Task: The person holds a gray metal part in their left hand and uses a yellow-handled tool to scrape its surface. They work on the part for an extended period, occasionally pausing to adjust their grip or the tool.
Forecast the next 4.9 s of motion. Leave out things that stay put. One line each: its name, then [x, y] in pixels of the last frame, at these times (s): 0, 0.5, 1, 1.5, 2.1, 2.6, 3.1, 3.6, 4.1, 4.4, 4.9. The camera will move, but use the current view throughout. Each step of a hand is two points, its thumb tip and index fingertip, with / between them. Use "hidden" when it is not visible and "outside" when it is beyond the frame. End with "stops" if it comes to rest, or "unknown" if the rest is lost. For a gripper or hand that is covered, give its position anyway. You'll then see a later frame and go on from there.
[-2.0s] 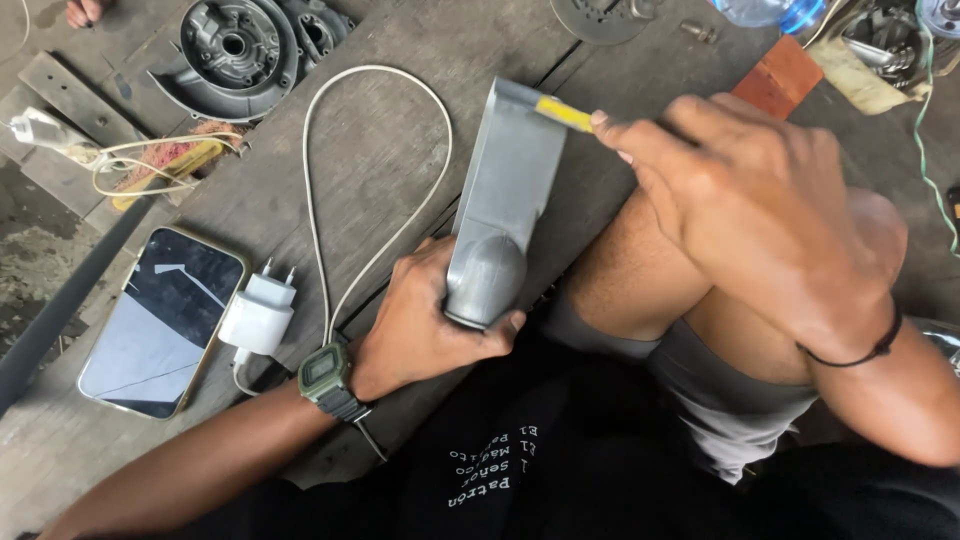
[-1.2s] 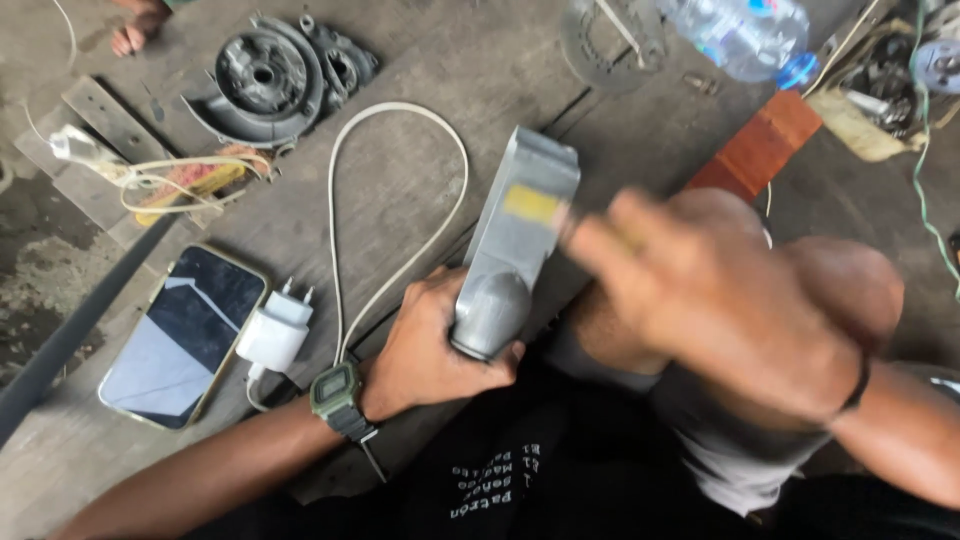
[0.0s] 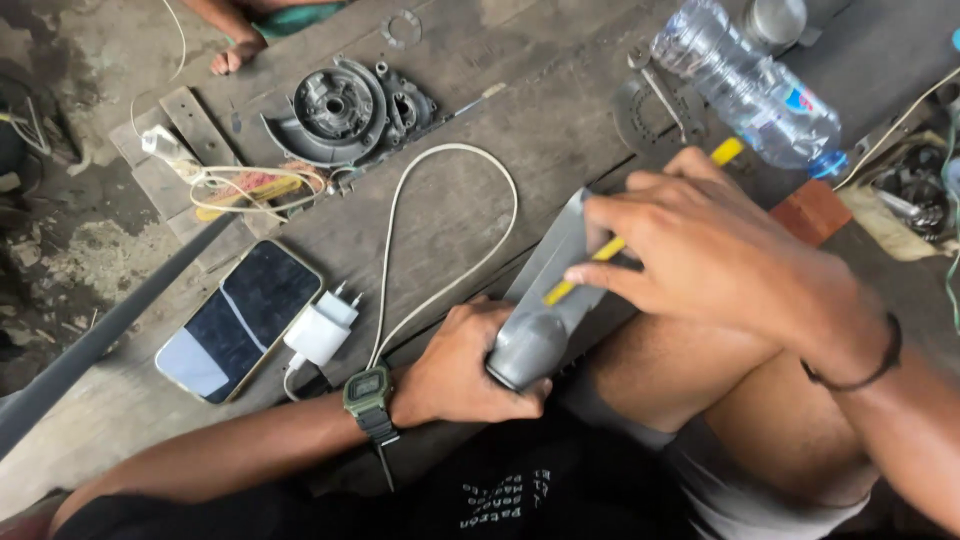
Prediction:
gray metal casing part: [555, 291] [560, 296] [562, 300] [559, 302] [558, 303] [568, 302] [561, 308] [553, 317] [566, 305] stops
thin yellow scraping tool: [570, 285] [619, 257] [601, 283] [587, 286] [572, 296] [613, 239] [573, 266] [547, 299] [589, 243] [585, 258] [599, 241]
right hand: [579, 281]/[616, 249] [643, 253]/[685, 225] [620, 286]/[679, 257] [588, 223]/[616, 230] [570, 235]/[596, 242] [622, 178]/[655, 193] [568, 223]/[593, 221] [545, 232]/[568, 249] [595, 192]/[619, 191] [585, 206]/[613, 213] [606, 181]/[633, 194]

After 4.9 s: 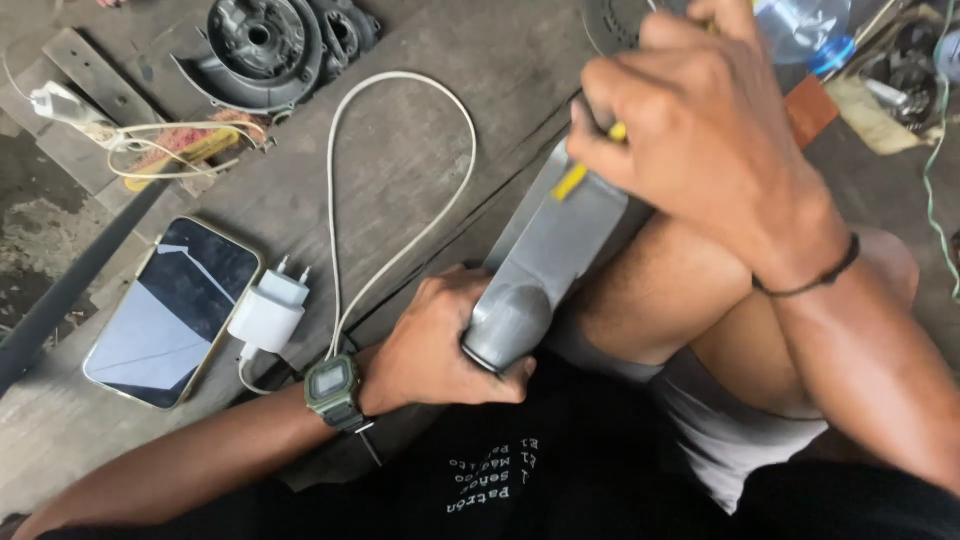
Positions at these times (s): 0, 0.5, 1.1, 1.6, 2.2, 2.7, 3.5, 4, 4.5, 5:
thin yellow scraping tool: [574, 177] [562, 208] [543, 238] [584, 241] [609, 205] [568, 269] [583, 283] [616, 227] [588, 223] [554, 256]
right hand: [577, 102]/[611, 114] [552, 142]/[589, 143] [551, 178]/[583, 191] [617, 241]/[634, 237] [630, 230]/[656, 226] [609, 294]/[613, 280] [612, 316]/[622, 302] [650, 252]/[674, 252] [618, 238]/[633, 237] [618, 293]/[572, 255]

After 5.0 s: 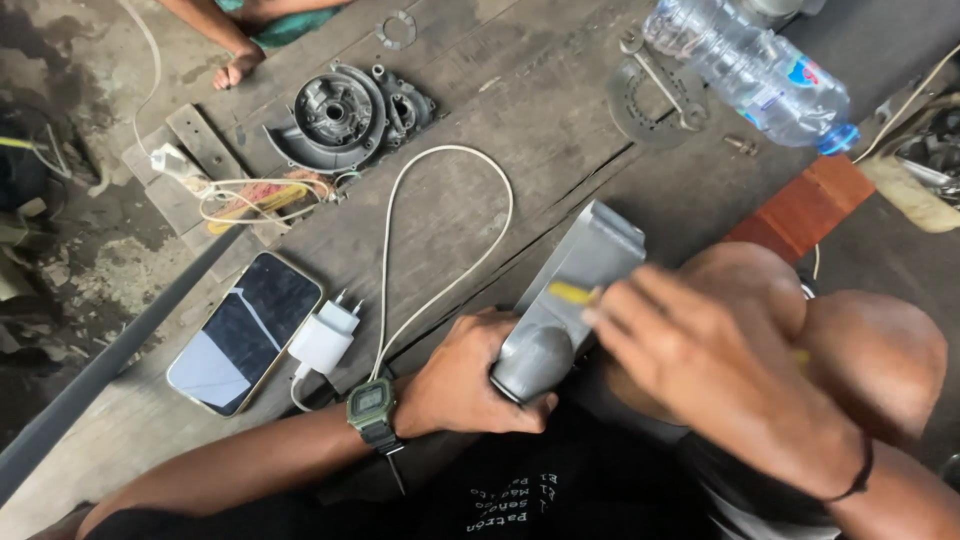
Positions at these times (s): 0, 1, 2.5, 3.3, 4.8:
thin yellow scraping tool: [579, 297] [592, 292] [590, 288] [606, 257] [582, 292]
right hand: [636, 334]/[595, 298] [627, 318]/[609, 293] [656, 317]/[604, 282] [637, 288]/[628, 270] [639, 322]/[595, 274]

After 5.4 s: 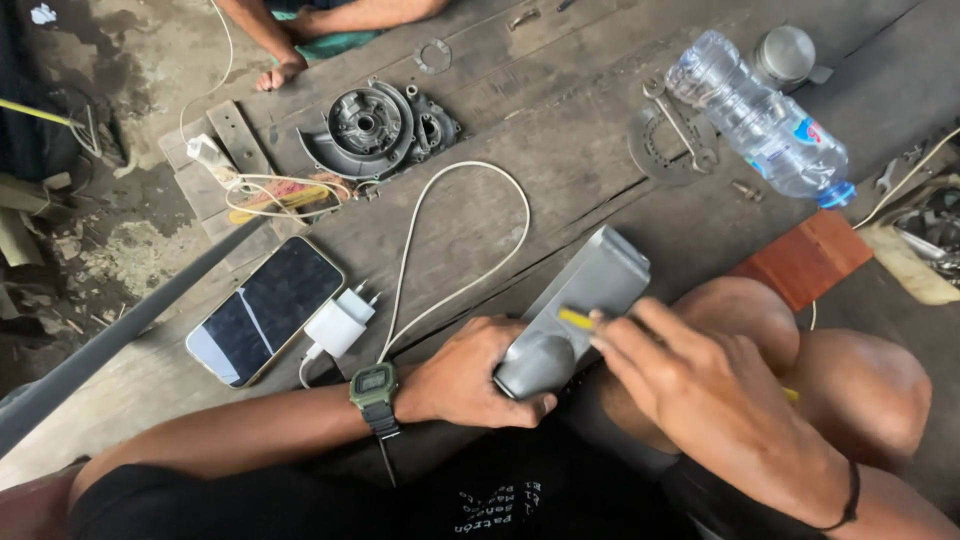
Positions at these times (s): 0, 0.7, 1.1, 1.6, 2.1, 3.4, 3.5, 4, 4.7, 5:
thin yellow scraping tool: [585, 322] [591, 298] [628, 263] [587, 294] [580, 307] [570, 318] [607, 273] [568, 319] [579, 291] [593, 280]
right hand: [616, 354]/[605, 324] [633, 336]/[605, 303] [652, 293]/[649, 272] [625, 333]/[599, 297] [620, 346]/[595, 306] [610, 355]/[588, 310] [636, 297]/[635, 284] [603, 353]/[586, 310] [615, 323]/[606, 300] [628, 318]/[608, 294]

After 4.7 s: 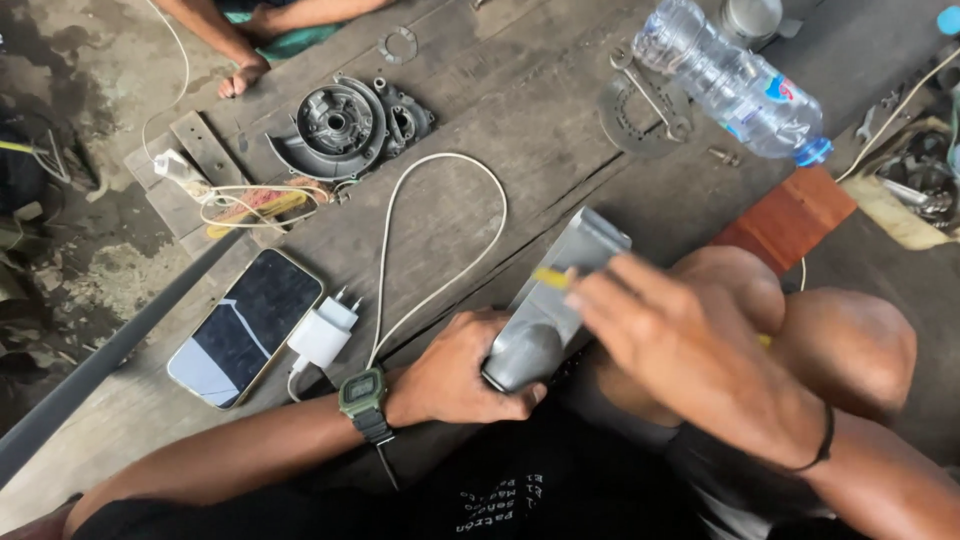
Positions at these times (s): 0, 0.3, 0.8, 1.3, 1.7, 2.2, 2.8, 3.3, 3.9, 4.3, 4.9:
thin yellow scraping tool: [559, 280] [573, 268] [546, 311] [582, 272] [549, 315] [573, 281] [575, 280] [581, 257] [580, 264] [544, 320] [549, 317]
right hand: [597, 309]/[587, 287] [611, 303]/[589, 281] [582, 342]/[573, 314] [624, 301]/[601, 266] [589, 350]/[570, 311] [620, 309]/[596, 271] [616, 313]/[589, 288] [611, 280]/[609, 261] [612, 308]/[600, 279] [587, 356]/[565, 317] [587, 351]/[570, 308]

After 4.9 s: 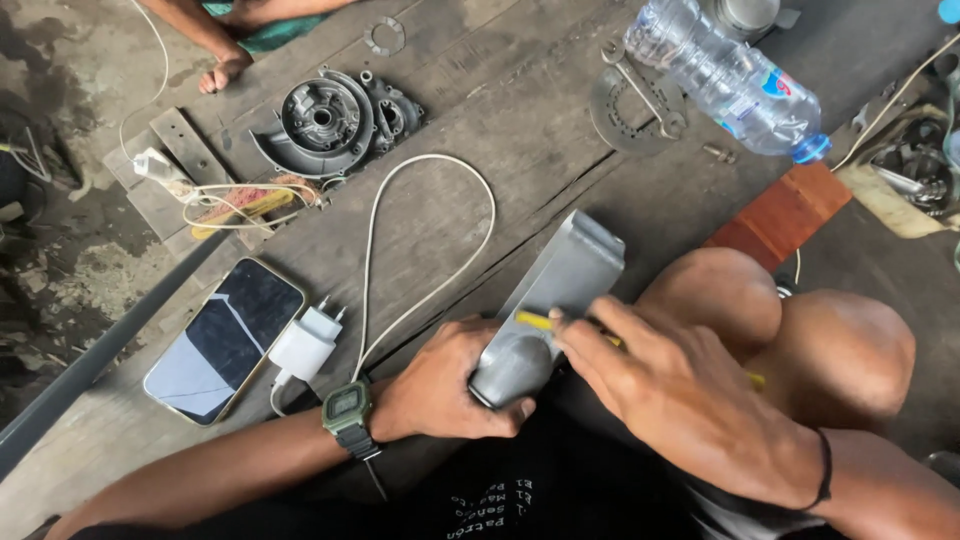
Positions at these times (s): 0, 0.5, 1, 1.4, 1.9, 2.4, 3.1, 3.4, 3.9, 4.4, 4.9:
thin yellow scraping tool: [542, 322] [563, 291] [578, 267] [555, 306] [572, 272] [555, 302] [566, 288] [557, 307] [595, 264] [577, 291] [590, 275]
right hand: [582, 357]/[563, 313] [607, 325]/[582, 296] [608, 289]/[601, 270] [598, 340]/[566, 304] [603, 294]/[592, 274] [598, 338]/[569, 309] [618, 327]/[585, 295] [611, 344]/[570, 305] [619, 280]/[615, 267] [591, 296]/[611, 284] [611, 268]/[637, 247]

